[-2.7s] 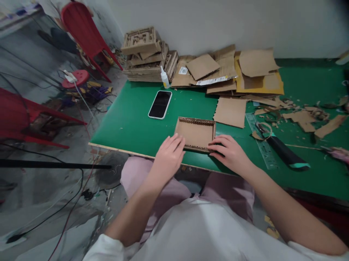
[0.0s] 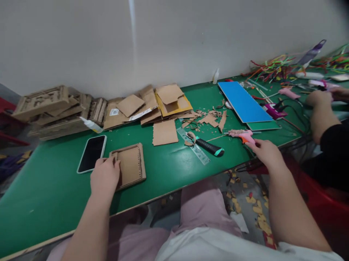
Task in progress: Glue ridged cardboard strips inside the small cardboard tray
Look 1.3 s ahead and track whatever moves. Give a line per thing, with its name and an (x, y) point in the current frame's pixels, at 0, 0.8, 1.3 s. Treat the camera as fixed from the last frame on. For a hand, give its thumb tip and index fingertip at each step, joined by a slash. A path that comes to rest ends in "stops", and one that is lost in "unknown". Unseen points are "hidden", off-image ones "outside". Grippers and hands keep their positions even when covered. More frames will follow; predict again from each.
small cardboard tray: (128, 166) (142, 164) (141, 164)
pink hot glue gun: (244, 137) (243, 145) (240, 159)
left hand: (120, 159)/(116, 158) (132, 154)/(129, 154) (128, 151)/(126, 152)
right hand: (249, 142)/(251, 144) (237, 157)/(240, 152) (230, 170)/(229, 168)

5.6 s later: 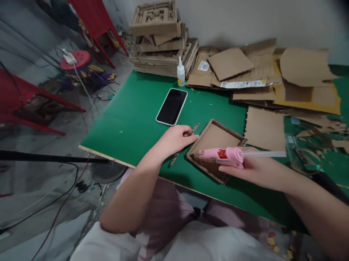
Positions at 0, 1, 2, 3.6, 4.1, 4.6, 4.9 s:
pink hot glue gun: hidden (220, 156) (220, 146) (222, 148) (220, 152) (225, 145) (227, 141)

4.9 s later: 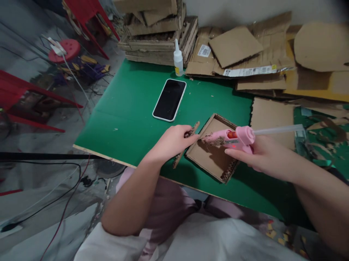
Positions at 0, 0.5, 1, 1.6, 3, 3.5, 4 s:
pink hot glue gun: (231, 138) (234, 133) (237, 130) (241, 125) (235, 128) (247, 122) (263, 113)
right hand: (228, 151)/(221, 146) (230, 146)/(240, 155) (231, 142)/(252, 150) (234, 136)/(257, 148) (232, 137)/(243, 141) unknown

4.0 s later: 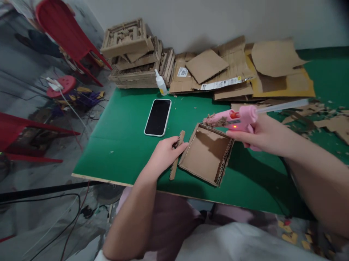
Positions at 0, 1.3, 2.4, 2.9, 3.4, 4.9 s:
small cardboard tray: (207, 154) (207, 154) (207, 154) (214, 159) (186, 194) (187, 200)
pink hot glue gun: (233, 119) (221, 124) (227, 121) (249, 123) (237, 152) (208, 157)
ridged cardboard strip: (177, 154) (177, 155) (178, 141) (178, 141) hidden hidden
left hand: (187, 143)/(180, 149) (188, 144)/(185, 146) (190, 160)/(184, 142) (214, 195)/(222, 179) (167, 141)/(182, 156) (159, 128)/(193, 156)
right hand: (226, 134)/(233, 137) (218, 136)/(235, 141) (226, 133)/(240, 137) (244, 139)/(260, 146) (242, 174)/(255, 171) (211, 170)/(221, 170)

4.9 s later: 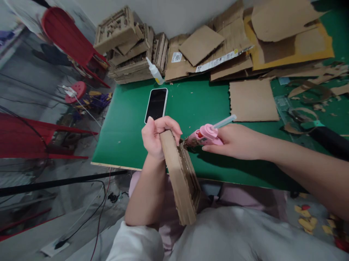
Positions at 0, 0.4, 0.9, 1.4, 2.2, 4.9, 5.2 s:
pink hot glue gun: (202, 137) (203, 143) (199, 138) (202, 144) (209, 155) (229, 180) (225, 172)
right hand: (204, 148)/(216, 150) (204, 153)/(218, 154) (201, 149)/(216, 152) (204, 155)/(220, 158) (211, 165)/(235, 169) (230, 192)/(245, 197) (226, 184)/(230, 186)

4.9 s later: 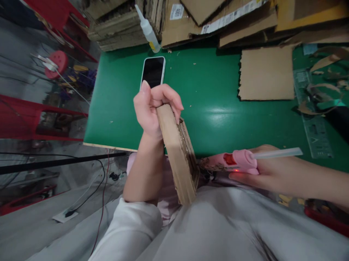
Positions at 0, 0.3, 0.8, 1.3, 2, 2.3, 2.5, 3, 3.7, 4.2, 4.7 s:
small cardboard tray: (179, 154) (178, 154) (178, 155) (178, 155) (178, 156) (178, 156) (178, 156) (179, 156) (179, 154) (208, 143) (222, 139)
pink hot glue gun: (230, 162) (227, 154) (223, 145) (218, 136) (211, 123) (208, 121) (208, 119) (209, 120) hidden hidden (334, 128)
left hand: (123, 71)/(181, 108) (126, 72)/(182, 108) (125, 73)/(181, 107) (133, 71)/(181, 107) (122, 74)/(182, 109) (118, 75)/(181, 110) (121, 73)/(181, 109) (117, 74)/(181, 109) (131, 76)/(175, 106) (142, 157)/(182, 141) (176, 138)/(174, 128)
right hand: (231, 173)/(245, 177) (228, 165)/(230, 167) unknown

